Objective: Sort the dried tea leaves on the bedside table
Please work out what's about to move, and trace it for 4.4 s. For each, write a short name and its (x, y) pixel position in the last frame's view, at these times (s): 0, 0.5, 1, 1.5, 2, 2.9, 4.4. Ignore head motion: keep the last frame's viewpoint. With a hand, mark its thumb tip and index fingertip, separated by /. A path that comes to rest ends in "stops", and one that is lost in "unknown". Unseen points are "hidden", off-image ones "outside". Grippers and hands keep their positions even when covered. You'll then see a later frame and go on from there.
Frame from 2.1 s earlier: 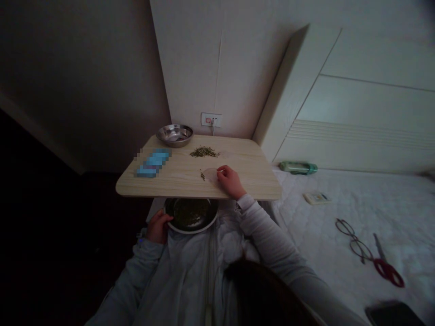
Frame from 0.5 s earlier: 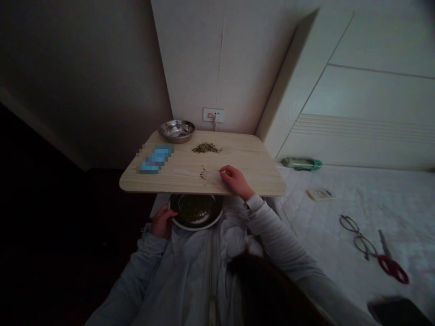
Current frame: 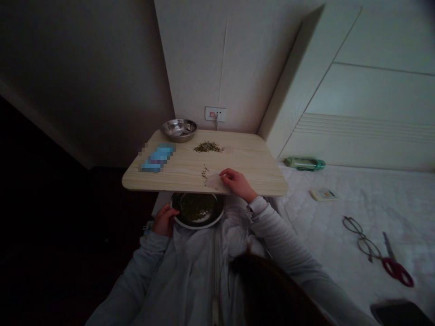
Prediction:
clear plastic scraper: (214, 181) (211, 185) (213, 172) (209, 175) (206, 176) (205, 185) (214, 162)
right hand: (224, 179)/(220, 177) (220, 184)/(216, 182) (222, 170)/(219, 168) (217, 171)/(214, 170) (215, 174)/(211, 172) (214, 179)/(210, 178) (222, 156)/(222, 158)

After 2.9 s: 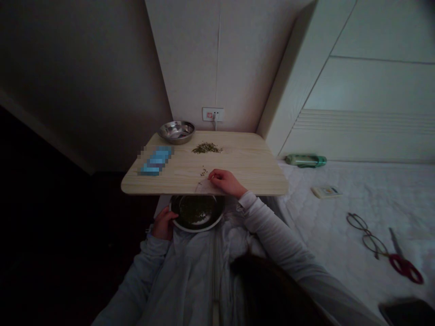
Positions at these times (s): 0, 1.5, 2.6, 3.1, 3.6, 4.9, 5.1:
clear plastic scraper: (205, 187) (213, 163) (202, 164) (212, 167) (211, 171) (210, 175) (209, 176)
right hand: (213, 180)/(209, 180) (220, 157)/(221, 158) (211, 163)/(208, 160) (222, 165)/(219, 162) (223, 170)/(220, 167) (221, 174)/(218, 170) (221, 174)/(217, 172)

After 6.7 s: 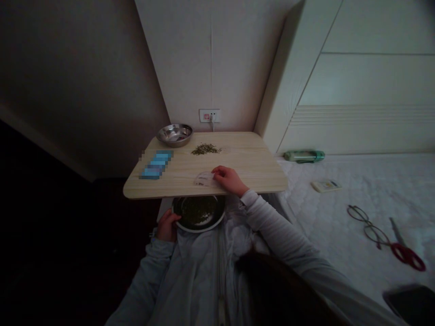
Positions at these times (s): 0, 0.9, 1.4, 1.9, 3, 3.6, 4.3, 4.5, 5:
steel bowl with green contents: (198, 212) (199, 211) (199, 211) (198, 211) (194, 212) (193, 212) (194, 211) (190, 214) (111, 256)
clear plastic scraper: (205, 178) (209, 176) (207, 179) (207, 181) (198, 185) (199, 182) (198, 182) (204, 176) (202, 176)
left hand: (181, 216)/(179, 212) (181, 216)/(179, 211) (181, 216)/(179, 211) (181, 216)/(179, 212) (175, 217)/(171, 216) (175, 216)/(173, 214) (176, 217)/(173, 215) (170, 217)/(169, 213) (86, 247)/(92, 239)
right hand: (217, 177)/(212, 174) (219, 175)/(216, 172) (218, 177)/(215, 174) (219, 177)/(215, 175) (209, 182)/(205, 179) (211, 180)/(207, 177) (211, 180)/(207, 177) (215, 175)/(212, 173) (215, 174)/(212, 173)

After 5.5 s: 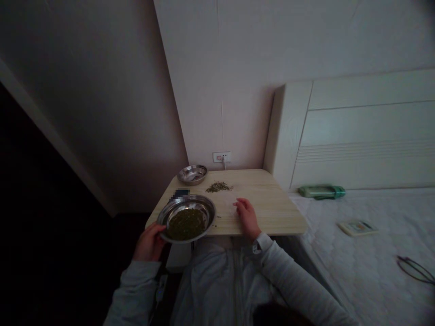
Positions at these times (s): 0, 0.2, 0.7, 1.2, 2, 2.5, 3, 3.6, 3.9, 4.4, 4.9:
steel bowl with green contents: (186, 218) (194, 201) (197, 201) (197, 201) (190, 203) hidden hidden (211, 256) (214, 253) stops
clear plastic scraper: (229, 205) (230, 206) (230, 207) (229, 206) (232, 207) (230, 203) (228, 204) (218, 216) (217, 219) (216, 222) (215, 226)
left hand: (166, 228)/(164, 225) (180, 209)/(176, 213) (168, 203)/(171, 207) (168, 199)/(166, 203) (175, 211)/(173, 209) unknown
right hand: (237, 205)/(237, 201) (239, 204)/(239, 200) (239, 205)/(239, 200) (239, 205)/(238, 201) (239, 205)/(239, 200) (239, 205)/(238, 200) (237, 207)/(234, 202) (229, 215)/(226, 212) (228, 216)/(225, 214) (226, 219)/(223, 216) (226, 222)/(222, 220)

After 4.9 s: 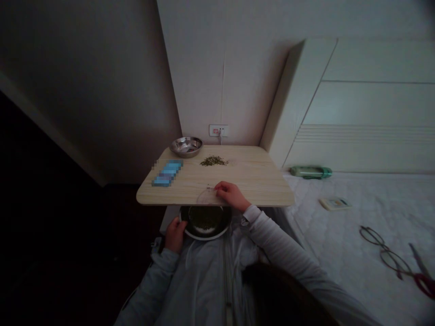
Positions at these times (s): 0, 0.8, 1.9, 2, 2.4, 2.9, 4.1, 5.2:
clear plastic scraper: (208, 197) (214, 184) (218, 186) (217, 189) (209, 185) (215, 180) (214, 186) (219, 184)
right hand: (219, 194)/(215, 191) (225, 184)/(221, 180) (228, 185)/(225, 183) (228, 187)/(224, 185) (218, 185)/(215, 182) (225, 179)/(222, 176) (224, 186)/(221, 183) (229, 184)/(227, 182)

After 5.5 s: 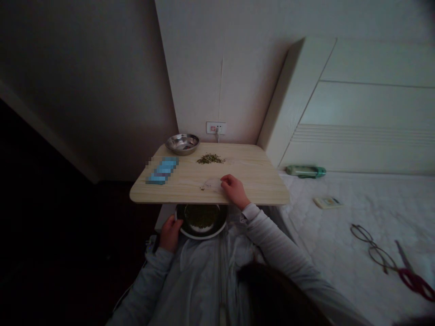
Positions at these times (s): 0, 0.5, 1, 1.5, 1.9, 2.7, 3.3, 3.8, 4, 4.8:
clear plastic scraper: (213, 185) (213, 185) (212, 187) (211, 188) (210, 189) (209, 192) stops

